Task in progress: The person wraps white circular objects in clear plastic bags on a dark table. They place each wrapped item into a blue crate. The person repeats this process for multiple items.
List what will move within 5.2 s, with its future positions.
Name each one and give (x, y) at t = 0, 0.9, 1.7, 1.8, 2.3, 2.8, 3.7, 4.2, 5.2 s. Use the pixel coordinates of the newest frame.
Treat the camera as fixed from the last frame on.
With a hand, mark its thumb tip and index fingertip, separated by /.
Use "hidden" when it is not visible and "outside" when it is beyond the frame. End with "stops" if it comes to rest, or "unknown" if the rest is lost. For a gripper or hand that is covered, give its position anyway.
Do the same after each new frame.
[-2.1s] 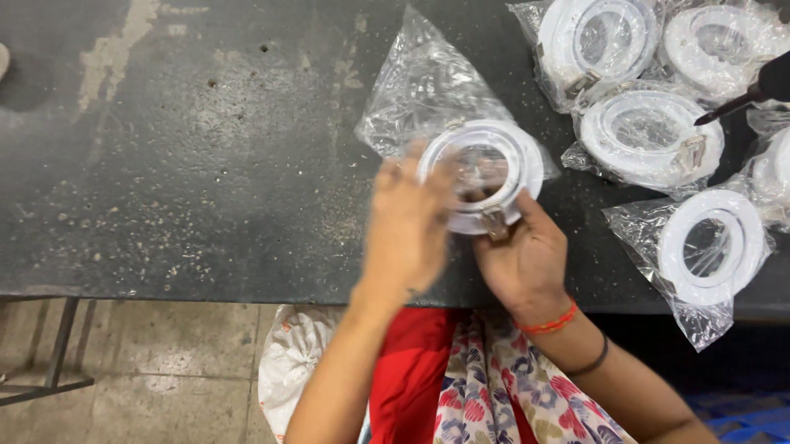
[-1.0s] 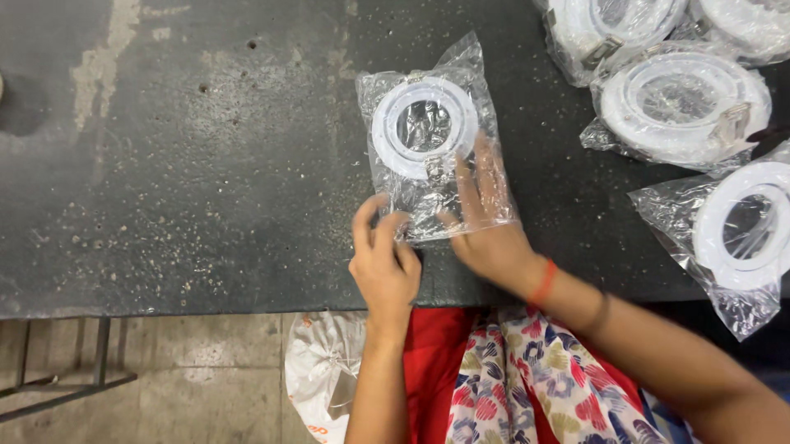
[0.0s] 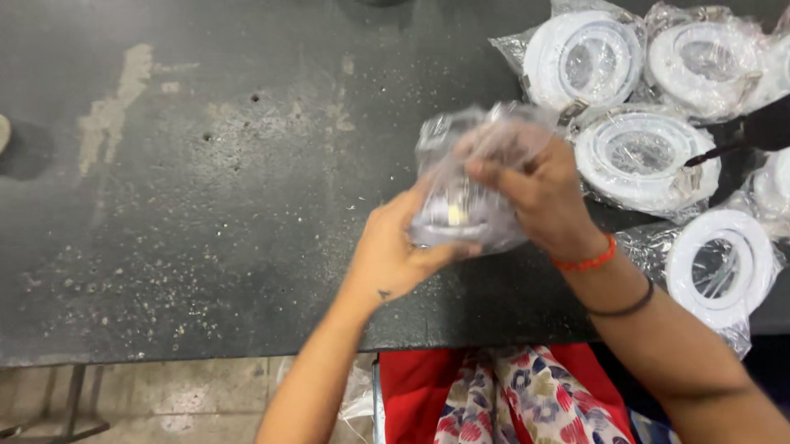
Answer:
white ring light fixture with clips: (467, 212) (478, 278) (461, 263) (471, 264) (505, 368) (702, 265) outside outside outside
clear plastic bag: (475, 179) (478, 275) (461, 263) (471, 264) (490, 351) (701, 264) outside outside outside
bagged white ring fixture: (718, 268) (718, 268) (718, 268) (718, 268) (718, 268) (718, 268) outside hidden hidden
bagged white ring fixtures: (644, 157) (644, 157) (644, 157) (644, 157) (644, 157) (644, 157) (644, 157) (644, 157) (647, 266)
left hand: (474, 251)/(448, 156) (452, 308)/(480, 261) (438, 277)/(442, 275) (437, 272)/(445, 269) (361, 286)/(366, 272) (652, 272)/(591, 217) (694, 361)/(718, 303) (518, 128)/(501, 101) (626, 249)/(606, 204)
right hand: (475, 166)/(471, 158) (480, 273)/(492, 239) (476, 276)/(481, 273) (479, 293)/(490, 280) outside (653, 361)/(683, 341) outside outside (644, 272)/(651, 234)

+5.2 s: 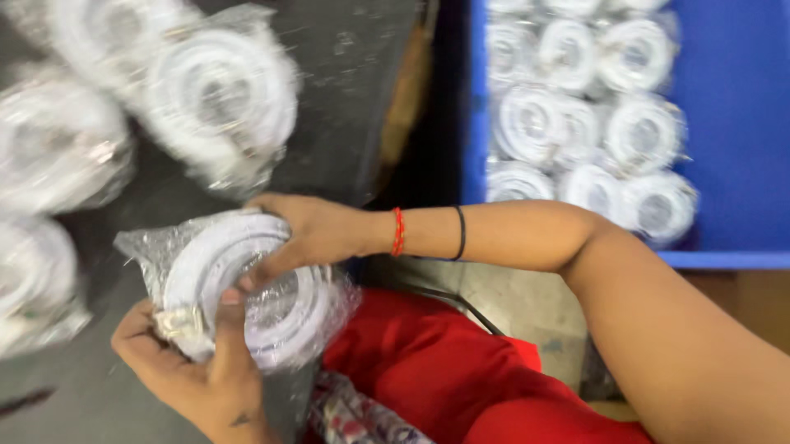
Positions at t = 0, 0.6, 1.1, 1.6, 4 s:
bagged white ring fixtures: (247, 290) (656, 68) (581, 128) (566, 127) (566, 127)
bagged white ring fixtures: (220, 101) (220, 101) (220, 101) (220, 101) (661, 127)
bagged white ring fixtures: (25, 274) (25, 274) (25, 274) (25, 274) (20, 347)
left hand: (225, 298)/(169, 298) (216, 281)/(160, 250) (164, 311)/(153, 302) (178, 303)/(172, 290) (35, 346)/outside
right hand: (255, 290)/(254, 224) (670, 65)/(655, 42) (584, 116)/(597, 98) (515, 114)/(516, 77) (689, 107)/(761, 85)

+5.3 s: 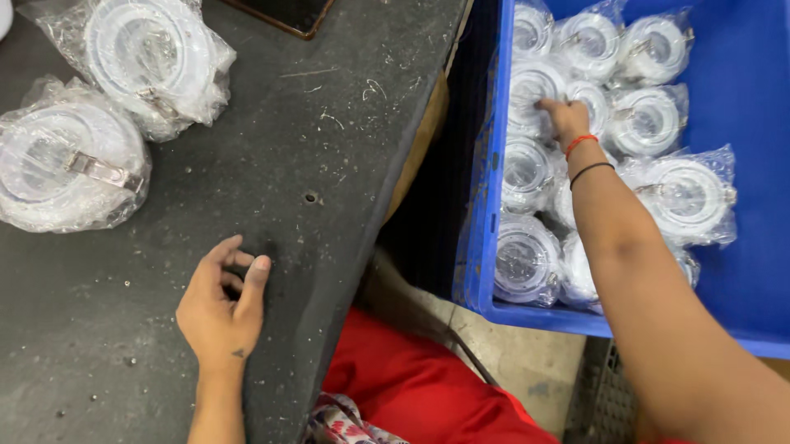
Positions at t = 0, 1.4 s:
bagged white ring fixtures: (69, 164) (633, 77)
bagged white ring fixtures: (151, 55) (124, 206)
left hand: (263, 259)/(236, 241) (97, 244)/(55, 197)
right hand: (536, 98)/(557, 101) (683, 52)/(671, 42)

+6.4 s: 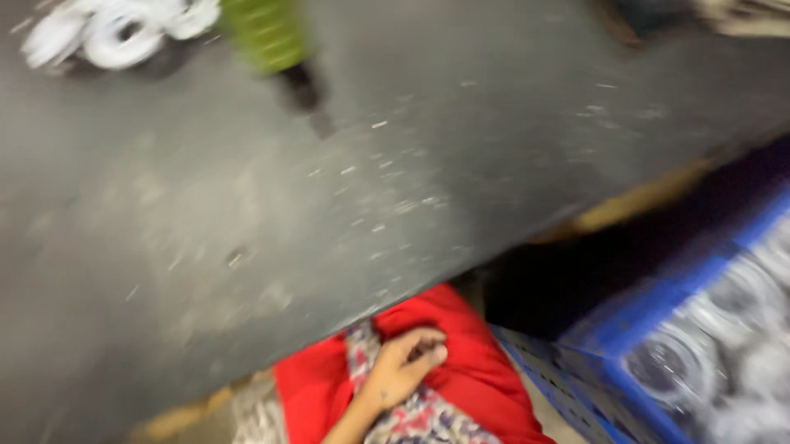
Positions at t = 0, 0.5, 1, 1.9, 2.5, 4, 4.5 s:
clear plastic bag: hidden hidden hidden hidden (210, 185) (271, 114) (266, 158)
crumpled clear plastic bag: hidden hidden hidden hidden (231, 269) (277, 232) (241, 261)
left hand: (445, 353)/(448, 341) (354, 379)/(353, 375) outside outside (190, 252)/(175, 234) (275, 211)/(248, 172) (235, 201)/(238, 199)

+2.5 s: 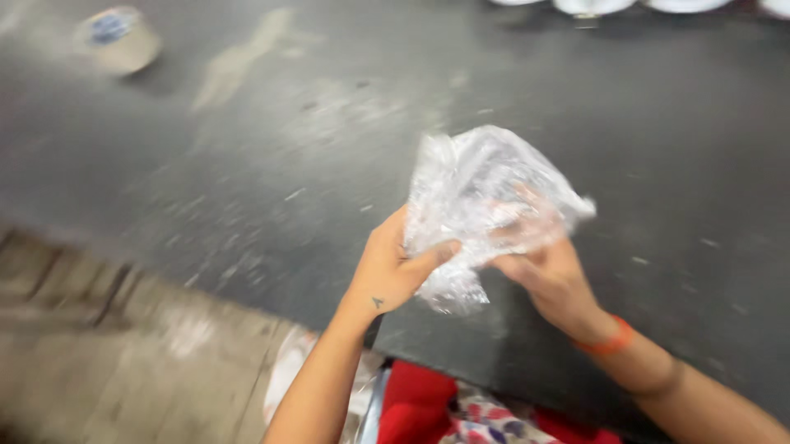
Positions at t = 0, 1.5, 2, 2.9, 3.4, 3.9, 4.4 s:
clear plastic bag: (494, 191) (600, 168) (552, 199) (598, 207) (537, 174) (532, 183) (523, 216)
crumpled clear plastic bag: (454, 281) (503, 278) (449, 273) (431, 222) (452, 247) (463, 330) (434, 253)
left hand: (435, 240)/(430, 209) (523, 255)/(520, 194) (492, 214)/(492, 211) (506, 212)/(500, 187) (468, 194)/(471, 169) (529, 313)/(537, 301) (450, 200)/(456, 179)
right hand: (516, 258)/(521, 208) (612, 195)/(594, 181) (529, 233)/(540, 223) (544, 253)/(558, 252) (549, 269)/(553, 262) (494, 170)/(496, 131) (525, 236)/(539, 188)

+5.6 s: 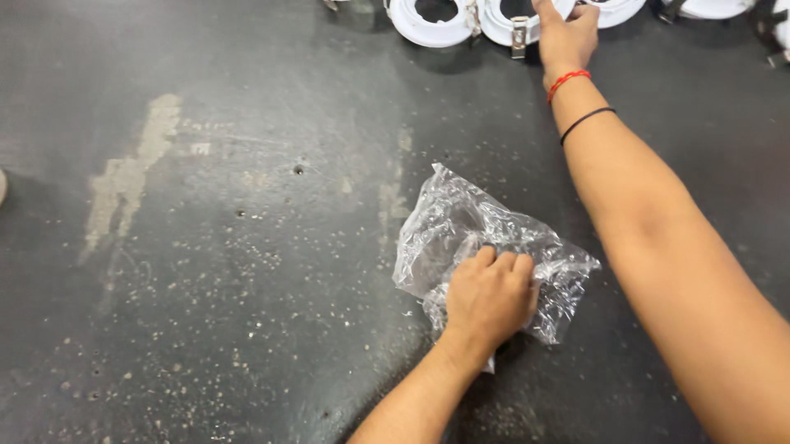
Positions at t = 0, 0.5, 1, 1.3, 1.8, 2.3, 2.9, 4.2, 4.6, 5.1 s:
clear plastic bag: (488, 247) (484, 253) (474, 258) (469, 252) (468, 268) (468, 280) (491, 298) (343, 311) stops
crumpled clear plastic bag: (442, 314) (442, 314) (442, 314) (442, 314) (442, 314) (442, 314) (442, 314) (495, 349) (526, 369) outside
white ring light fixture with clips: (521, 17) (597, 116) (691, 261) (694, 282) (695, 285) (643, 375) (480, 313) (340, 299) stops
white ring light fixture with clips: (525, 20) (608, 123) (731, 288) (755, 320) (738, 375) stops
left hand: (530, 276)/(519, 276) (518, 285)/(521, 265) (513, 279)/(514, 256) (505, 278)/(495, 269) (521, 278)/(519, 255) (556, 290)/(551, 268) (494, 395)/(446, 344) (484, 386)/(464, 366) (495, 403)/(475, 357) (484, 401)/(496, 401)
right hand: outside/(564, 8) (621, 129)/(637, 121) (725, 277)/(759, 266) (693, 309)/(766, 282) (659, 338)/(658, 304) (629, 395)/(609, 389) (471, 350)/(457, 313) (590, 329)/(575, 342) (659, 338)/(634, 354) outside

